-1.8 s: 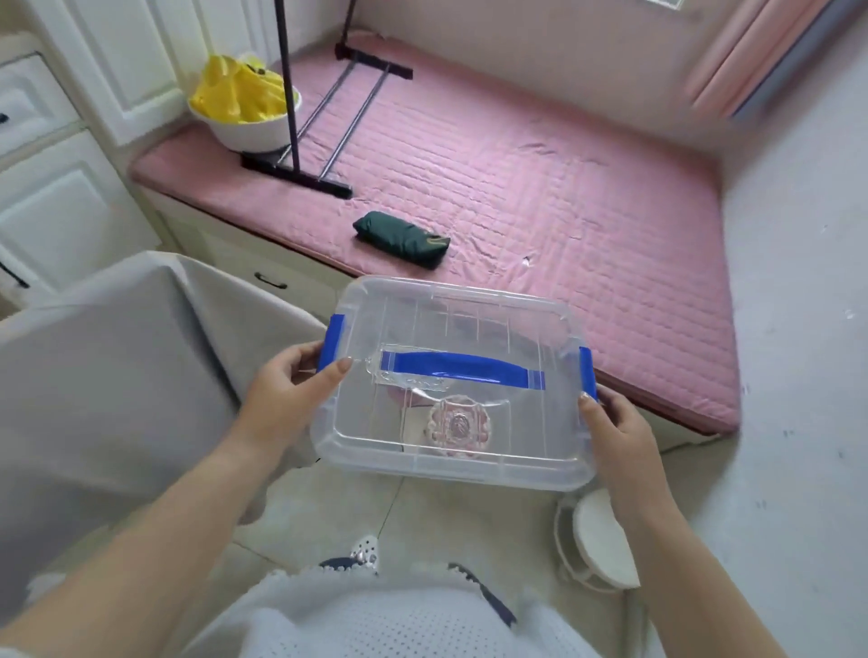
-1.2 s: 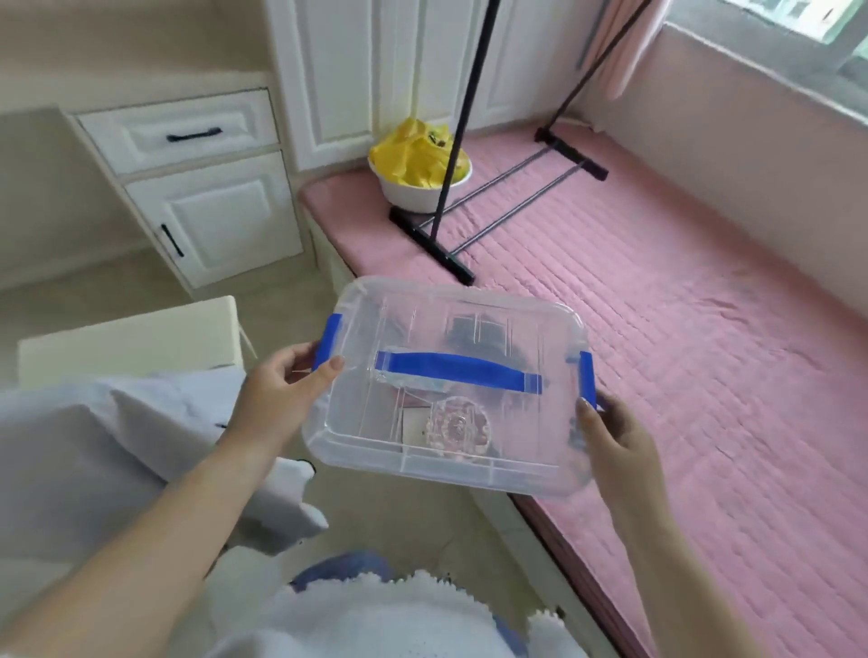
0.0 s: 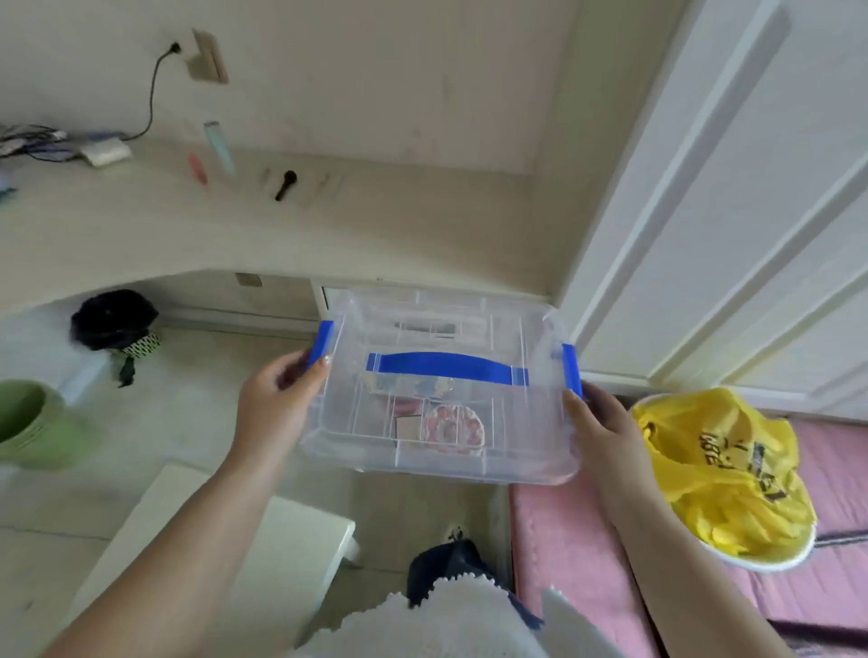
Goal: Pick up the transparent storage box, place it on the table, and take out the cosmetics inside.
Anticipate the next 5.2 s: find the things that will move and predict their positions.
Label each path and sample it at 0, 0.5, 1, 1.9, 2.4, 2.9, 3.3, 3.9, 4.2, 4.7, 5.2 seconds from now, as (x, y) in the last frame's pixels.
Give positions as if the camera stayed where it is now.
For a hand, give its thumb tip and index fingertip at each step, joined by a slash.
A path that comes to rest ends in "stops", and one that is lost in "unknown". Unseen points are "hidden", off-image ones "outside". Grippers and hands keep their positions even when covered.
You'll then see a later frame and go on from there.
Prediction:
clear plastic storage box with blue latches: (441, 402) (437, 240) (433, 190) (436, 193) stops
clear box lid with blue handle: (445, 379) (439, 211) (432, 166) (436, 172) (436, 173) (435, 158) (435, 119) (442, 131) (443, 151) (444, 165) (444, 164)
ornate rectangular cream and blue makeup case: (411, 385) (403, 245) (410, 198) (415, 205) stops
round pink and white cake-shaped compact: (453, 431) (447, 254) (434, 201) (439, 204) stops
small round pink blush compact: (406, 406) (407, 258) (407, 205) stops
cream makeup palette with black border: (414, 430) (417, 261) (411, 204) (419, 209) (421, 215) stops
left hand: (324, 358)/(324, 353) (349, 186)/(349, 183) (362, 136)/(364, 138) (368, 144)/(370, 150) (359, 150)/(360, 175) (391, 176)/(370, 134) (381, 113)/(366, 97) (389, 104)/(381, 103) (390, 117)/(388, 123) (395, 132)/(393, 141) (427, 122)/(433, 119)
right hand: (567, 394)/(561, 380) (529, 199)/(524, 196) (500, 163)/(497, 163) (500, 159)/(499, 165) (513, 178)/(502, 182) (474, 199)/(489, 150) (479, 134)/(503, 105) (484, 115)/(502, 107) (486, 121)/(502, 131) (489, 131)/(499, 144) (460, 102)/(455, 96)

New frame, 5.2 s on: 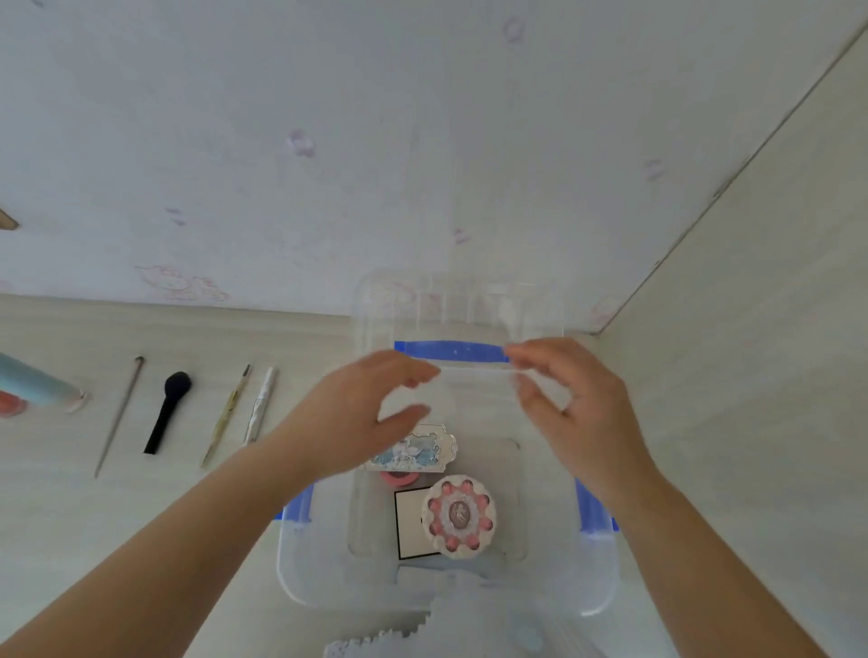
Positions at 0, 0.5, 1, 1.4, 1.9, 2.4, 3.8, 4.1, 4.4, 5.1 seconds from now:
ornate rectangular cream and blue makeup case: (414, 449) (414, 449) (417, 452) (417, 456) (370, 420) (105, 562) outside outside outside outside
round pink and white cake-shaped compact: (458, 516) (458, 516) (459, 519) (457, 505) (508, 392) (266, 458) (13, 515) (12, 520) outside outside
left hand: (430, 402)/(441, 366) (420, 473)/(411, 433) (396, 461)/(401, 426) (410, 483)/(404, 441) (405, 440)/(356, 404) (106, 559)/(140, 533) outside outside outside (137, 440)/(113, 400)
right hand: (511, 373)/(497, 346) (463, 523)/(481, 486) (464, 520)/(477, 497) (462, 497)/(466, 461) (510, 381)/(526, 350) (259, 456)/(295, 415) (15, 517)/(50, 503) (19, 517)/(51, 502) (6, 499)/(56, 483) (211, 425)/(221, 403)

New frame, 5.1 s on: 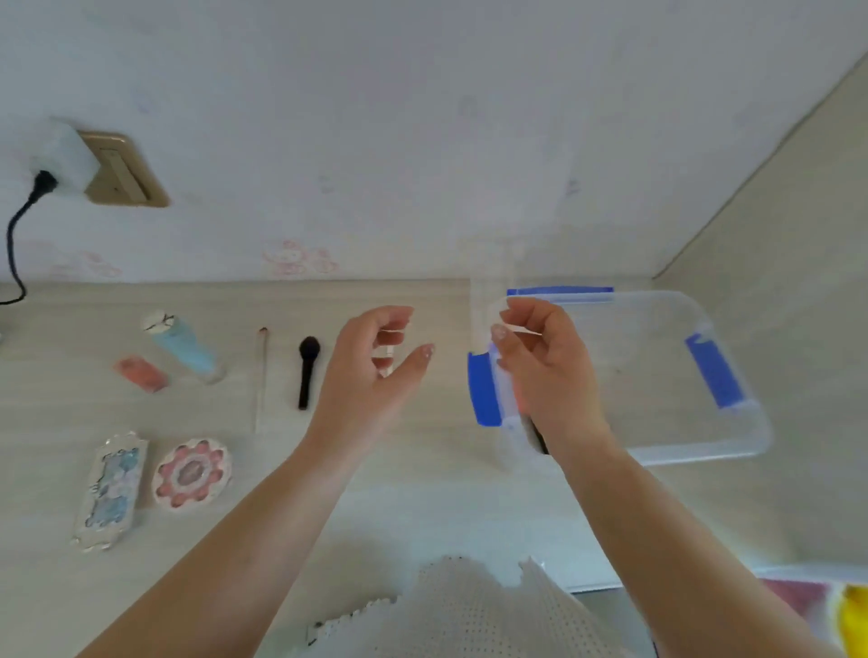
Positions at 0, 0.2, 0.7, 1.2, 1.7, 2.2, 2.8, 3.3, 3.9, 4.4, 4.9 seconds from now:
small round pink blush compact: (521, 399) (521, 399) (521, 399) (556, 395) (585, 341) (424, 316) (294, 487) (312, 474) (317, 468) (316, 459) (325, 464)
cream makeup palette with black border: (538, 437) (538, 437) (538, 437) (578, 438) (609, 395) (558, 323) (370, 488) (373, 468) (382, 467) stops
left hand: (427, 346)/(417, 310) (578, 347)/(579, 309) (547, 381)/(536, 381) (551, 374)/(542, 368) (580, 339)/(573, 331) (420, 325)/(423, 312) (285, 491)/(287, 475) (299, 478)/(303, 451) (327, 485)/(312, 434) (326, 473)/(309, 418) (406, 346)/(409, 331)
right hand: (494, 324)/(504, 305) (615, 337)/(619, 309) (609, 434)/(585, 396) (591, 424)/(561, 380) (621, 380)/(616, 369) (567, 330)/(568, 322) (374, 493)/(384, 483) (380, 473)/(391, 465) (387, 460)/(408, 465) (396, 455)/(421, 449) (449, 391)/(446, 367)

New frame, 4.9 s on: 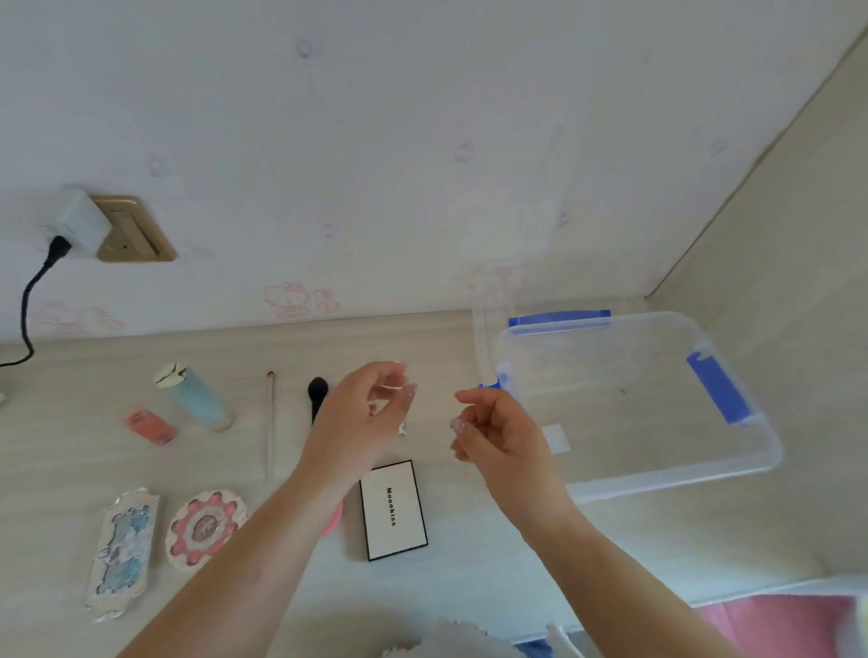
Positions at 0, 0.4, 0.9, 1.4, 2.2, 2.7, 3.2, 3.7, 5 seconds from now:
clear box lid with blue handle: (559, 312) (559, 312) (565, 312) (589, 279) (662, 378) (644, 397) (628, 394) stops
left hand: (410, 383)/(412, 368) (489, 316)/(484, 306) (512, 308)/(468, 303) (531, 289)/(485, 258) (538, 396)/(552, 381) (537, 427)/(516, 388) (548, 423)/(488, 398) (540, 412)/(532, 393) (584, 437)/(508, 398)
right hand: (456, 425)/(452, 402) (661, 283)/(673, 258) (653, 298)/(649, 283) (696, 263)/(690, 251) (790, 350)/(763, 347) (733, 398)/(749, 374) (735, 397)/(739, 375) (739, 397)/(733, 372) (742, 401)/(740, 373)

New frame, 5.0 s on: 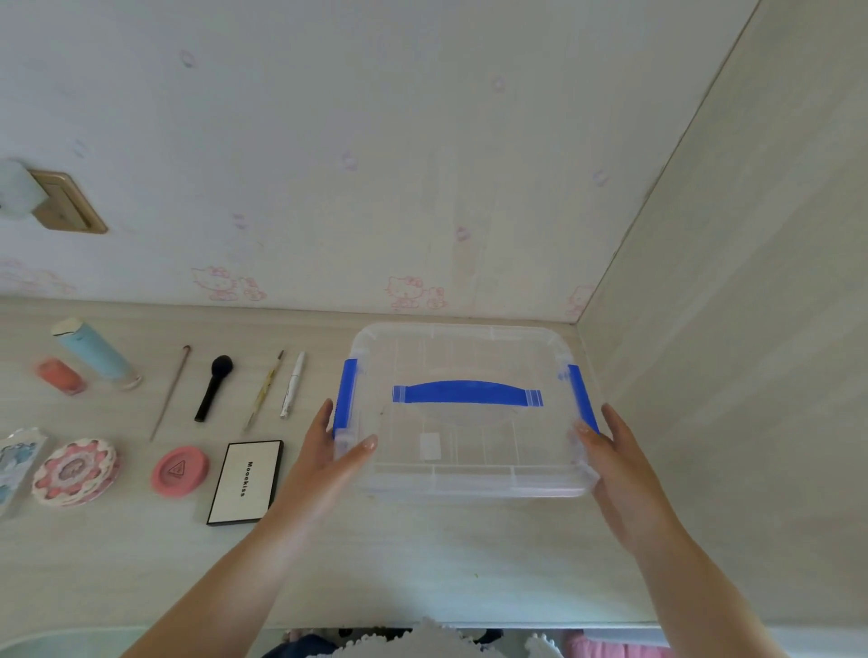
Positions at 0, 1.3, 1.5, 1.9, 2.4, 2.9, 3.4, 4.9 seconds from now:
clear plastic storage box with blue latches: (465, 421) (357, 224) (262, 89) hidden hidden hidden hidden hidden
clear box lid with blue handle: (467, 404) (342, 9) outside hidden hidden hidden hidden hidden
left hand: (384, 429)/(342, 388) (59, 155)/outside outside unknown
right hand: (572, 423)/(593, 399) (521, 213)/(565, 94) outside unknown

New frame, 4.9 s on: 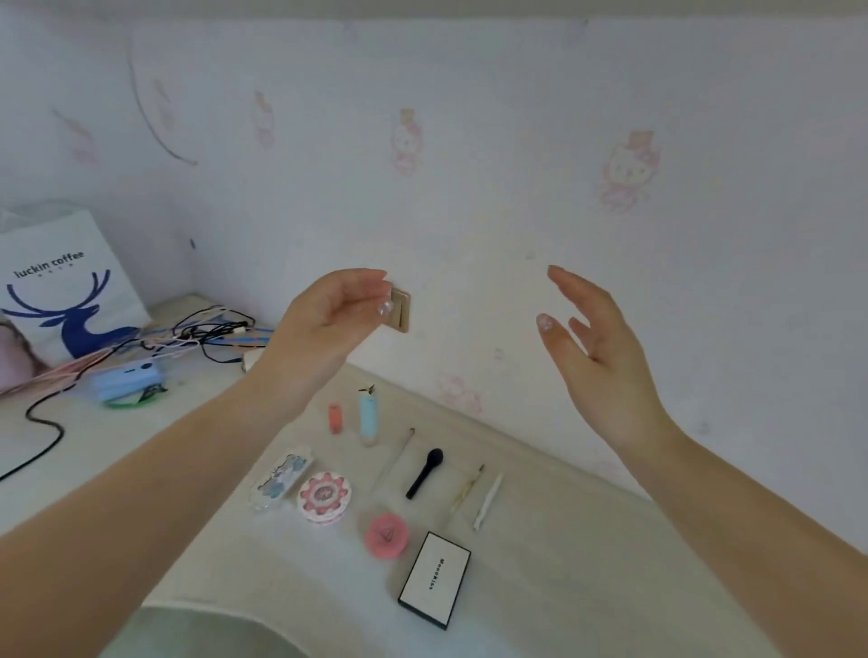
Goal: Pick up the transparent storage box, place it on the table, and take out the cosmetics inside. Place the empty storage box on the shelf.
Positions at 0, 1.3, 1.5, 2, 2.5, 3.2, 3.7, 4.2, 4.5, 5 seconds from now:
small coral lip gloss bottle: (336, 425) (327, 418) (326, 421) (258, 442) (165, 479) (234, 430) (275, 418) (291, 404) (307, 405) (309, 408)
coral lip gloss cap with applicator: (335, 411) (328, 404) (326, 406) (262, 439) (156, 489) (241, 438) (293, 418) (311, 414) (320, 419) (322, 418)
left hand: (384, 310)/(390, 278) (325, 423)/(339, 402) (329, 425)/(335, 412) (269, 448)/(286, 426) (181, 484)/(194, 464) (242, 435)/(249, 424) (276, 420)/(288, 408) (291, 407)/(292, 400) (306, 410)/(307, 402) (302, 402)/(303, 385)
right hand: (541, 316)/(544, 266) (299, 433)/(321, 398) (301, 432)/(322, 399) (267, 429)/(274, 417) (188, 476)/(207, 469) (241, 425)/(270, 416) (304, 418)/(304, 403) (310, 417)/(319, 412) (317, 422)/(325, 415) (317, 428)/(341, 400)

